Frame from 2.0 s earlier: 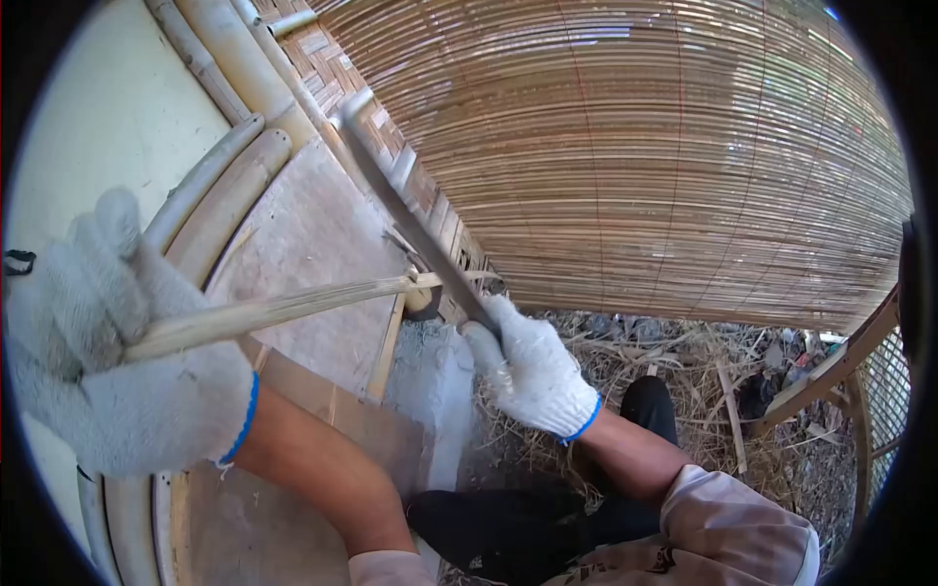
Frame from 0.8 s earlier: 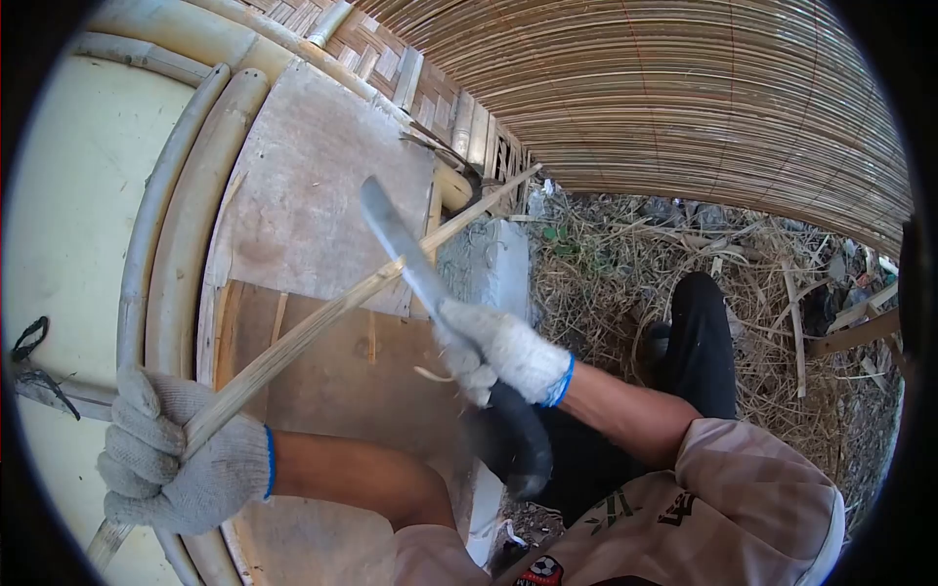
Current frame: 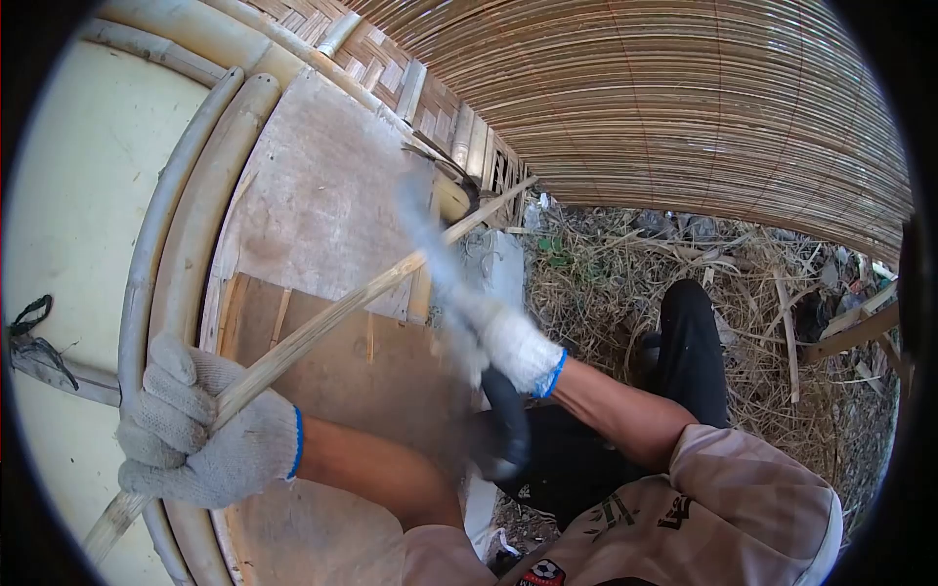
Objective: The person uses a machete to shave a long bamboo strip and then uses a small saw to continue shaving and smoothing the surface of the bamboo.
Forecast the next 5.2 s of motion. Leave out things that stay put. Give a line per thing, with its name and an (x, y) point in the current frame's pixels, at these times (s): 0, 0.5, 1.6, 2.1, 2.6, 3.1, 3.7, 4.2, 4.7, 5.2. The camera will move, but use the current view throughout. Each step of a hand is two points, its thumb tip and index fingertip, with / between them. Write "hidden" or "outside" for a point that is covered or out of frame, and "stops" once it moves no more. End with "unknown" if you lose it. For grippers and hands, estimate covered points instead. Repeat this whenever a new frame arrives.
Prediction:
long bamboo strip: (311, 334) (303, 352) (371, 441) (434, 439) (471, 435) (460, 344) (473, 375) (527, 401) (543, 401) (543, 388)
machete with curved black handle: (451, 286) (465, 292) (513, 315) (471, 344) (497, 330) (471, 332) (472, 320) (502, 350) (543, 480) (538, 423)
left hand: (119, 468)/(186, 463) (136, 467)/(203, 457) (278, 575)/(309, 547) outside/(374, 572) (405, 565)/(415, 553) (473, 544)/(495, 521) (488, 502)/(492, 489) (543, 475)/(559, 469) (562, 488)/(559, 457) (556, 476)/(567, 458)
right hand: (457, 284)/(456, 322) (471, 282)/(462, 316) (503, 332)/(492, 343) (457, 382)/(472, 387) (486, 368)/(496, 362) (458, 375)/(464, 369) (471, 370)/(477, 364) (528, 385)/(535, 367) (581, 491)/(575, 454) (578, 449)/(579, 409)

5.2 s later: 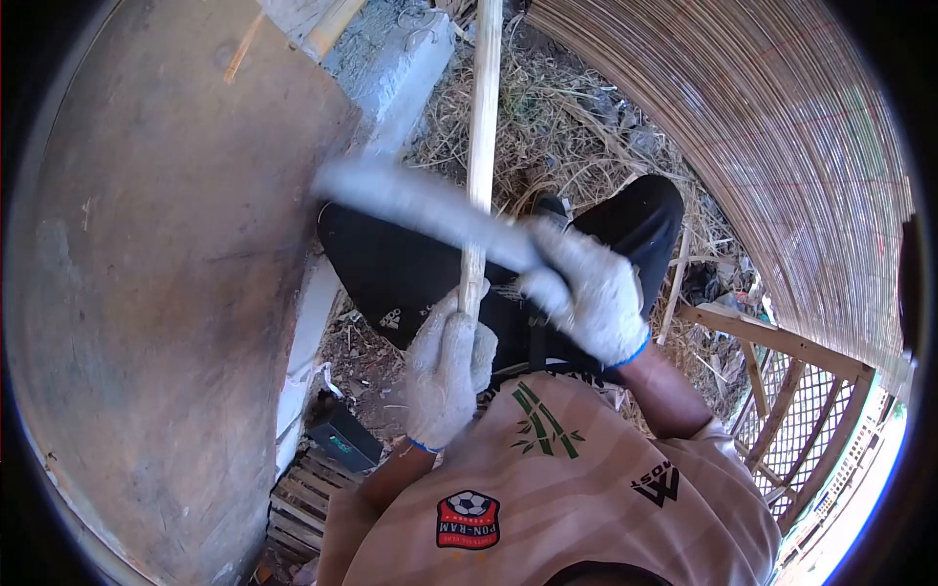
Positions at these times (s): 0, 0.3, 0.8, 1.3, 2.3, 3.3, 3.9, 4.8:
long bamboo strip: (481, 176) (475, 197) (484, 224) (479, 207) (491, 183) (486, 155) (487, 143) (467, 169)
machete with curved black handle: (462, 224) (451, 265) (474, 125) (452, 274) (464, 264) (481, 232) (497, 211) (561, 122)
left hand: (467, 317)/(479, 293) (463, 314)/(471, 283) (465, 379)/(485, 376) (466, 360)/(481, 362) (468, 360)/(479, 364) (464, 353)/(475, 359) (463, 355)/(474, 364) (445, 298)/(454, 315)
right hand: (514, 282)/(530, 224) (517, 313)/(523, 246) (513, 176)/(501, 201) (494, 307)/(501, 260) (511, 289)/(517, 247) (520, 250)/(526, 210) (530, 226)/(534, 184) (562, 143)/(577, 140)

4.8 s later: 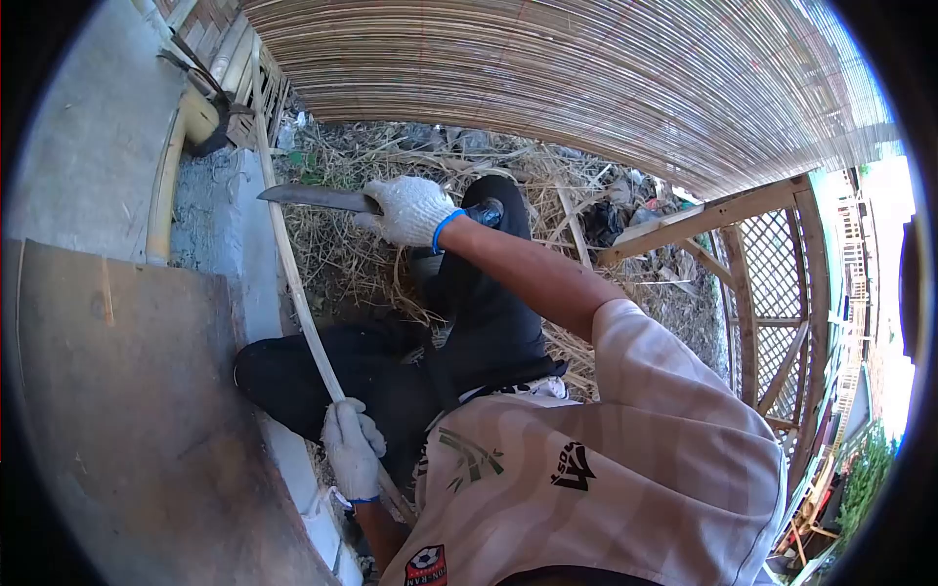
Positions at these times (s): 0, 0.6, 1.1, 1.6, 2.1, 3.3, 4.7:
long bamboo strip: (298, 293) (290, 275) (280, 254) (280, 246) (271, 258) (231, 259) (250, 300)
machete with curved black handle: (352, 201) (399, 193) (461, 175) (439, 174) (442, 182) (441, 175) (389, 218)
left hand: (341, 401)/(359, 409) (314, 307)/(296, 304) (280, 280)/(300, 265) (288, 280)/(301, 275) (287, 285)/(295, 282) (296, 381)/(309, 376) (309, 426)/(325, 432)
right hand: (360, 219)/(377, 204) (381, 216)/(379, 209) (463, 165)/(432, 173) (455, 156)/(412, 173) (455, 160)/(415, 173) (452, 159)/(419, 176) (404, 218)/(380, 253)

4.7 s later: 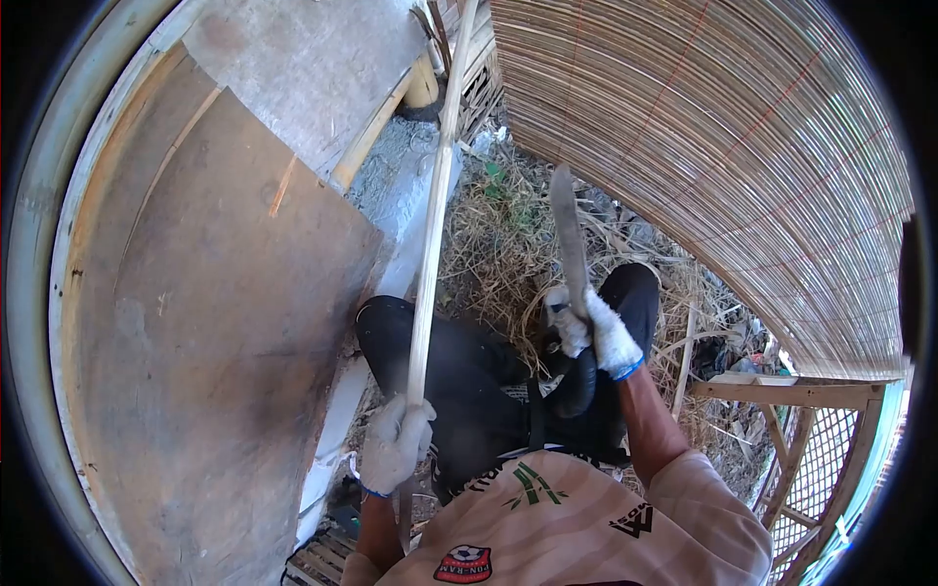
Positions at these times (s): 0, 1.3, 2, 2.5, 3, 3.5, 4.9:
long bamboo strip: (428, 278) (447, 338) (471, 312) (470, 329) (458, 319) (452, 321) (432, 320)
machete with curved black handle: (576, 278) (456, 309) (417, 361) (425, 314) (430, 374) (444, 226) (418, 290)
left hand: (420, 406)/(428, 418) (437, 412)/(460, 402) (457, 419)/(471, 419) (458, 420)/(468, 412) (456, 407)/(454, 393) (453, 416)/(449, 402) (428, 420)/(430, 408)
right hand: (590, 286)/(553, 301) (483, 339)/(485, 332) (445, 386)/(453, 348) (449, 343)/(457, 318) (474, 395)/(453, 342) (478, 274)/(475, 231) (453, 319)/(443, 276)

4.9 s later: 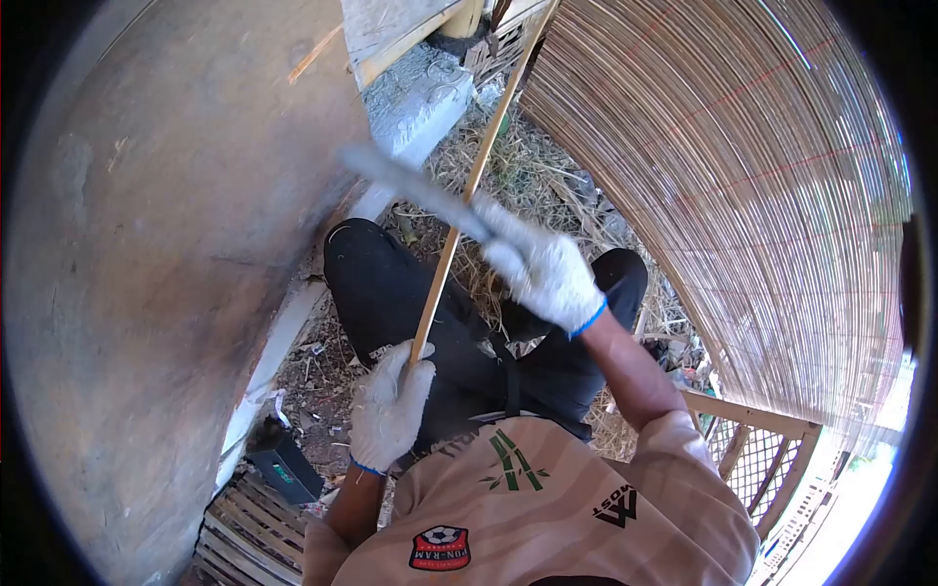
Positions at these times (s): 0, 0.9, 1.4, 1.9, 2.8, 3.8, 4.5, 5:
long bamboo strip: (448, 249) (451, 256) (454, 255) (457, 250) (456, 255) (472, 268) stops
machete with curved black handle: (451, 209) (515, 120) (429, 315) (437, 278) (469, 198) (504, 203) (453, 333) (496, 234)
left hand: (424, 366)/(423, 351) (417, 395)/(417, 379) (431, 364)/(437, 364) (430, 366)/(432, 364) (428, 369)/(436, 371) (460, 364)/(465, 370) (458, 355)/(461, 366) (463, 354)/(468, 369)
right hand: (487, 252)/(482, 202) (538, 170)/(544, 142) (462, 340)/(462, 270) (467, 314)/(464, 265) (491, 239)/(498, 202) (521, 243)/(522, 237) (480, 306)/(488, 299) (524, 260)/(528, 248)

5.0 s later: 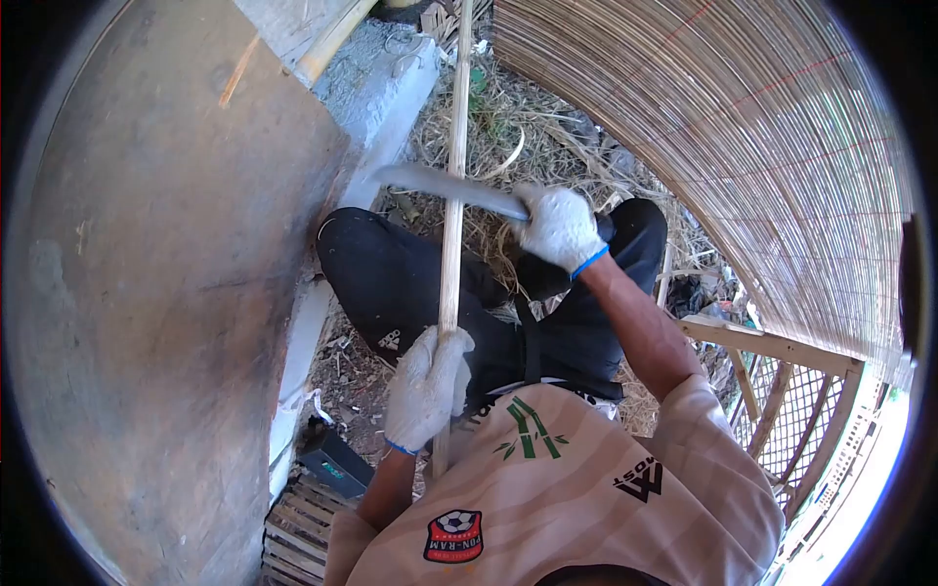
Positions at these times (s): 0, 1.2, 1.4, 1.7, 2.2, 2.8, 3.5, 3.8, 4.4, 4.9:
long bamboo strip: (453, 242) (442, 222) (444, 221) (453, 237) (460, 245) (457, 255) (440, 259) (440, 263) (437, 270) (451, 270)
machete with curved black handle: (481, 196) (504, 100) (463, 258) (447, 345) (462, 296) (465, 211) (531, 133) (448, 340) (552, 132) (452, 334)
left hand: (458, 334)/(469, 348) (439, 360)/(451, 372) (438, 356)/(450, 370) (437, 359)/(454, 374) (455, 363)/(473, 378) (454, 365)/(470, 377) (442, 372)/(455, 381) (447, 375)/(458, 375) (445, 392)/(455, 385) (464, 393)/(465, 378)
right hand: (517, 218)/(519, 204) (522, 130)/(530, 122) (507, 243)/(499, 224) (489, 334)/(478, 310) (506, 299)/(510, 279) (519, 248)/(524, 229) (545, 170)/(559, 166) (498, 331)/(495, 309) (559, 176)/(571, 173) (497, 309)/(489, 294)

